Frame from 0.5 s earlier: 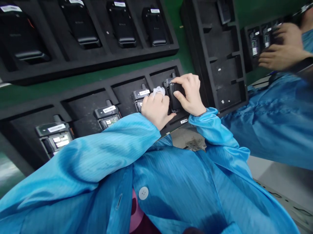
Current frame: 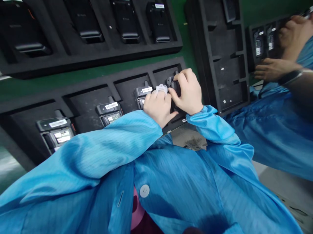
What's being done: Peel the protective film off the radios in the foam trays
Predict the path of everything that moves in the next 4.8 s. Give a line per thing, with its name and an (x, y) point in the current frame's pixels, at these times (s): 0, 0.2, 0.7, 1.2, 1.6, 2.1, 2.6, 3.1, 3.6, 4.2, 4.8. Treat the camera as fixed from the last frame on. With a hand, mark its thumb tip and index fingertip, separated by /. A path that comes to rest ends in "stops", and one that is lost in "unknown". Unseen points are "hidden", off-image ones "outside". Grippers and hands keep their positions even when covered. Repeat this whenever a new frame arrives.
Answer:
bunch of white plastic film frames: (162, 88) (161, 88) (162, 88) (162, 88) (162, 88) (163, 90) (161, 88) (131, 101) (110, 107) (109, 84) (123, 88)
black radio back cover: (230, 10) (230, 10) (230, 10) (230, 10) (230, 10) (230, 10) (230, 10) (230, 10) outside outside (144, 112)
left hand: (176, 111)/(169, 98) (176, 112)/(168, 100) (177, 111)/(168, 101) (177, 111)/(168, 101) (176, 111)/(168, 102) (175, 110)/(168, 102) (175, 110)/(169, 103) (141, 104)/(140, 93) (116, 112)/(116, 105) (144, 109)/(134, 81) (149, 126)/(136, 86)
right hand: (168, 88)/(173, 81) (169, 84)/(175, 81) (169, 82)/(173, 81) (172, 82)/(171, 80) (176, 82)/(177, 87) (174, 85)/(176, 91) (182, 93)/(176, 85) (230, 20)/(234, 15) unknown

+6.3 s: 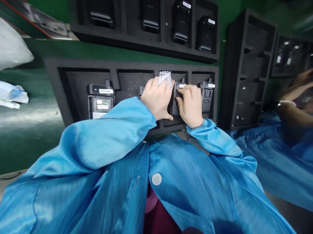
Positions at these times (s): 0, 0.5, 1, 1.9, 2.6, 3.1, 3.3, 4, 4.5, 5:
bunch of white plastic film frames: (165, 77) (165, 78) (162, 76) outside (14, 76) (19, 77) (17, 73) (16, 72) (31, 75) (66, 35)
empty black foam tray: (251, 72) (251, 72) (255, 75) outside hidden hidden hidden hidden outside outside
left hand: (175, 117)/(174, 80) (173, 116)/(173, 80) (176, 109)/(173, 78) (85, 89)/(52, 49) (70, 95)/(48, 66) (74, 97)/(53, 69) (74, 97)/(51, 66) (77, 98)/(52, 64) (79, 108)/(65, 74) unknown
right hand: (179, 98)/(175, 90) (180, 98)/(175, 95) (232, 100)/(242, 95) (278, 31)/(304, 1) outside unknown

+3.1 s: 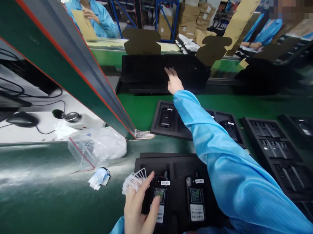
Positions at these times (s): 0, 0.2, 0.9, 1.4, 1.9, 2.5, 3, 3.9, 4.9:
bunch of white plastic film frames: (134, 181) (135, 180) (135, 179) (132, 173) (153, 145) (171, 123) (170, 140) (179, 179) (180, 179)
empty black foam tray: (164, 67) (165, 67) (165, 67) (197, 82) (197, 82) (197, 82) (197, 82) hidden hidden
black radio back cover: hidden hidden hidden hidden (312, 211) (297, 204) outside (202, 205) (198, 199)
black foam tray of radios: (196, 124) (196, 124) (196, 124) (196, 124) (192, 121) (189, 118) (197, 128) stops
left hand: (154, 194)/(151, 175) (154, 195)/(152, 175) (154, 194)/(153, 173) (142, 194)/(148, 170) unknown
right hand: (171, 83)/(165, 68) (167, 80)/(164, 69) (168, 75)/(168, 69) (251, 122)/(243, 109) outside (294, 204)/(296, 193) outside (200, 205)/(195, 192) (199, 199)/(195, 182)

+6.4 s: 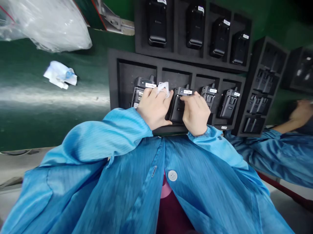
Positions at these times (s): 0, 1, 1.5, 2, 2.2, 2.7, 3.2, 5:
bunch of white plastic film frames: (163, 88) (109, 96) (115, 97) (116, 95) (117, 95) (118, 95) (118, 95) outside
black radio back cover: (229, 106) (229, 106) (229, 106) (229, 106) (229, 106) (229, 106) (229, 106) (274, 57)
black radio back cover: (208, 99) (208, 99) (208, 99) (208, 99) (208, 99) (208, 99) (208, 99) (241, 50)
black radio back cover: (178, 109) (181, 106) (181, 106) (181, 106) (181, 106) (181, 106) (181, 106) (211, 46)
black radio back cover: hidden (263, 102) (260, 100) (222, 81) (140, 108) (136, 107) (138, 107) (174, 25)
black foam tray of radios: (183, 99) (183, 99) (183, 99) (183, 99) (183, 99) (183, 99) (183, 99) (230, 47)
left hand: (171, 119)/(173, 90) (135, 122)/(127, 102) (142, 121)/(131, 111) (141, 121)/(132, 110) (142, 122)/(132, 111) (141, 121)/(132, 110) (141, 121)/(132, 111) (131, 31)/(108, 25)
right hand: (188, 103)/(179, 99) (249, 97)/(260, 97) (248, 103)/(261, 99) (238, 80)/(264, 59) (148, 105)/(148, 88) (145, 104)/(141, 89) (147, 106)/(140, 90) (271, 75)/(269, 74)

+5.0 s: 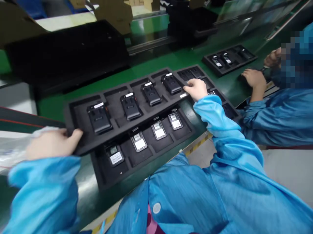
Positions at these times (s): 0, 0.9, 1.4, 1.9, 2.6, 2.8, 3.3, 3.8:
bunch of white plastic film frames: (45, 131) (66, 121) (183, 143) (229, 156) (168, 130) (168, 130) (169, 131) (160, 142)
black radio back cover: (172, 84) (163, 80) stops
black radio back cover: (152, 95) (146, 88) stops
black radio back cover: (131, 107) (130, 98) stops
black radio back cover: (100, 120) (107, 107) stops
black foam tray of radios: (134, 105) (133, 95) (131, 97) stops
black radio back cover: hidden (208, 101) (209, 99) (206, 98) (186, 105) (180, 107) (196, 100) (205, 96)
left hand: (83, 134)/(71, 141) (92, 115)/(87, 122) (184, 201)/(203, 160) outside/(267, 206) (178, 141)/(176, 132) (179, 141)/(177, 130) (177, 140)/(177, 133) (167, 153)/(172, 153)
right hand: (185, 88)/(186, 87) (175, 83)/(176, 83) (205, 96)/(212, 94) (201, 98)/(207, 93) (191, 97)/(191, 93) (183, 103)/(183, 98) (203, 93)/(203, 89) (210, 89)/(204, 88)

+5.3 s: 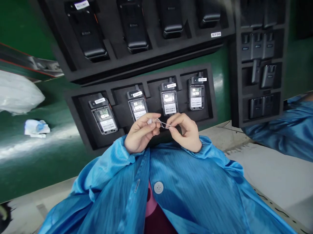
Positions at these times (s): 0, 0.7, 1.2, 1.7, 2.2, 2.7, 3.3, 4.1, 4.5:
bunch of white plastic film frames: (154, 122) (36, 131) (79, 124) (112, 119) (160, 110) (192, 102) (193, 101) (195, 102) (198, 101)
wad of blue and white film: (37, 128) (37, 128) (80, 130) (136, 133) (207, 109) (203, 93) (198, 93) (200, 92) (206, 91)
left hand: (155, 126)/(158, 118) (38, 150)/(43, 141) unknown
right hand: (170, 130)/(172, 129) (171, 121)/(169, 115) (159, 122)/(157, 118) (134, 149)/(134, 128) (207, 104)/(208, 102) (203, 92)/(202, 91) (202, 90)/(199, 92) (201, 91)/(200, 93) (204, 91)/(203, 91)

